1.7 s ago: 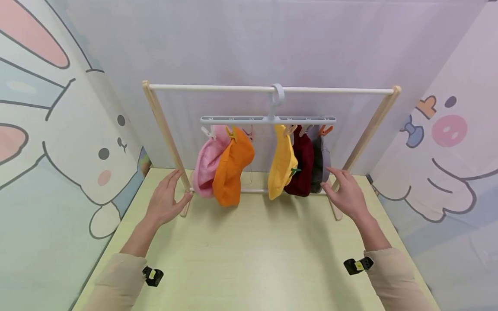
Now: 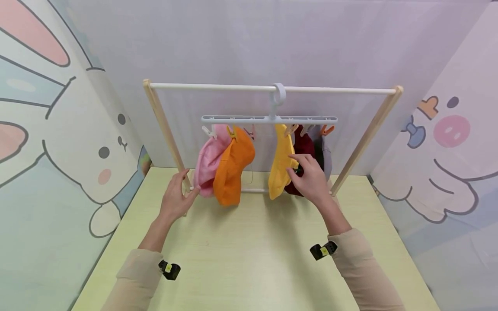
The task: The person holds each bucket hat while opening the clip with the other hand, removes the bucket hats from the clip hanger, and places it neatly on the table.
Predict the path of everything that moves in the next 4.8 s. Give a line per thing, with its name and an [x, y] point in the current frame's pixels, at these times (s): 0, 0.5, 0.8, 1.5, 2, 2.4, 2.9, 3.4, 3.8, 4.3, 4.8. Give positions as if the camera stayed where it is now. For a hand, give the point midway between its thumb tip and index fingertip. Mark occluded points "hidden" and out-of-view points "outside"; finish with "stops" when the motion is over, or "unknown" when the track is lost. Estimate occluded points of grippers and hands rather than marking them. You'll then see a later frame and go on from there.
pink bucket hat: [209, 162] [209, 162] [209, 162] [209, 162] [209, 162] [209, 162] [210, 162] [212, 164] [213, 166] [213, 170] [214, 176]
left hand: [191, 180] [193, 173] [195, 170] [199, 166] [202, 165] [204, 166] [205, 167] [206, 171] [209, 176] [210, 183] [211, 188]
right hand: [289, 163] [275, 160] [270, 158] [259, 154] [250, 154] [246, 152] [236, 151] [233, 149] [230, 147] [223, 147] [217, 149]

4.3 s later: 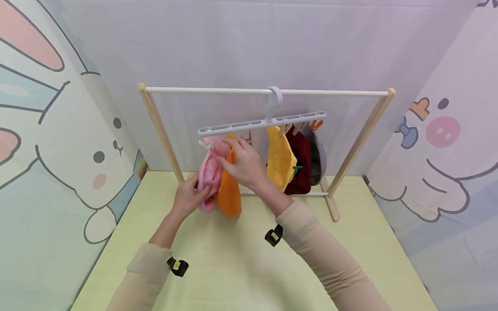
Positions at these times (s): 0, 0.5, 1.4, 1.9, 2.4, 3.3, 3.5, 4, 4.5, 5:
pink bucket hat: [210, 173] [211, 179] [213, 187] [214, 189] [215, 190] [214, 195] [214, 196] [212, 205] [205, 209] [194, 208]
left hand: [207, 186] [208, 191] [213, 197] [216, 201] [216, 202] [214, 204] [214, 204] [210, 206] [201, 209] [187, 212]
right hand: [220, 150] [213, 151] [210, 154] stops

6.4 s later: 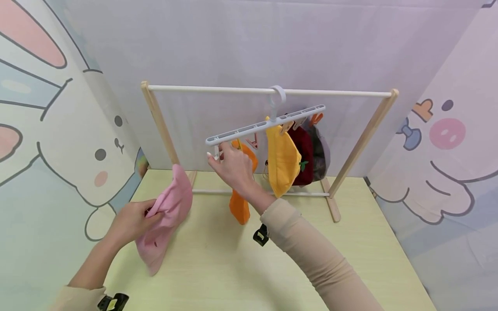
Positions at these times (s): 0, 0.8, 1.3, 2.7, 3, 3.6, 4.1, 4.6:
pink bucket hat: [166, 218] [153, 218] [145, 216] [129, 209] [130, 209] [140, 205] [148, 209] [145, 216]
left hand: [155, 218] [140, 216] [135, 211] [116, 201] [117, 199] [128, 205] [139, 209] [148, 217]

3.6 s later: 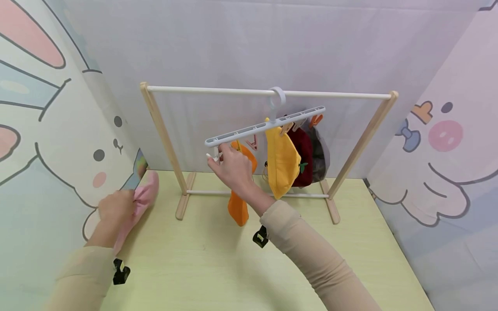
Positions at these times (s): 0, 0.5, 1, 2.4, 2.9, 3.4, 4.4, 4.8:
pink bucket hat: [138, 206] [146, 210] [144, 217] [137, 229] stops
left hand: [126, 206] [138, 210] [147, 219] [165, 236] [166, 238] [166, 237] [164, 232] [165, 225]
right hand: [212, 157] [213, 157] [212, 157] [211, 156] [207, 153] [205, 150] [202, 145] [202, 145]

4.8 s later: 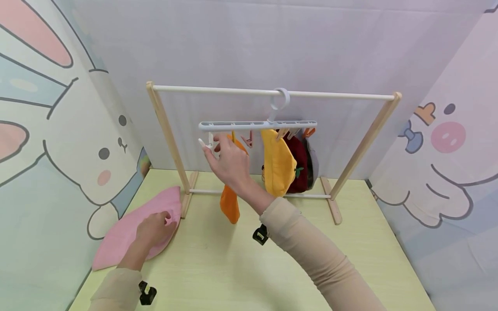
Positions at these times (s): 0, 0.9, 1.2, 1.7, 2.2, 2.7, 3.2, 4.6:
orange bucket hat: [230, 192] [230, 192] [230, 192] [230, 192] [230, 192] [230, 192] [229, 177] [236, 182]
left hand: [169, 224] [190, 202] [199, 194] [207, 187] [215, 183] [223, 179] [228, 174] [230, 184]
right hand: [207, 144] [214, 145] [217, 144] [224, 145] [233, 144] [236, 142] [237, 143] [231, 141]

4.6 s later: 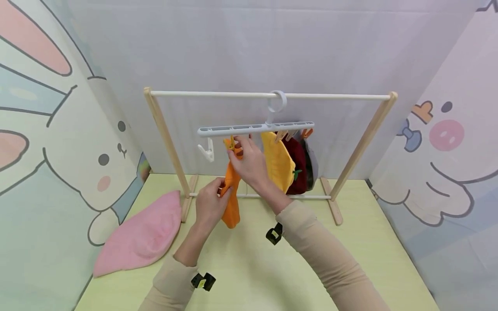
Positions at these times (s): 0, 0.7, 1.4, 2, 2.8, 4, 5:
orange bucket hat: [231, 184] [234, 187] [231, 188] [231, 190] [236, 201] [223, 203] [208, 208]
left hand: [229, 187] [233, 191] [231, 190] [231, 191] [231, 192] [218, 198] [202, 203]

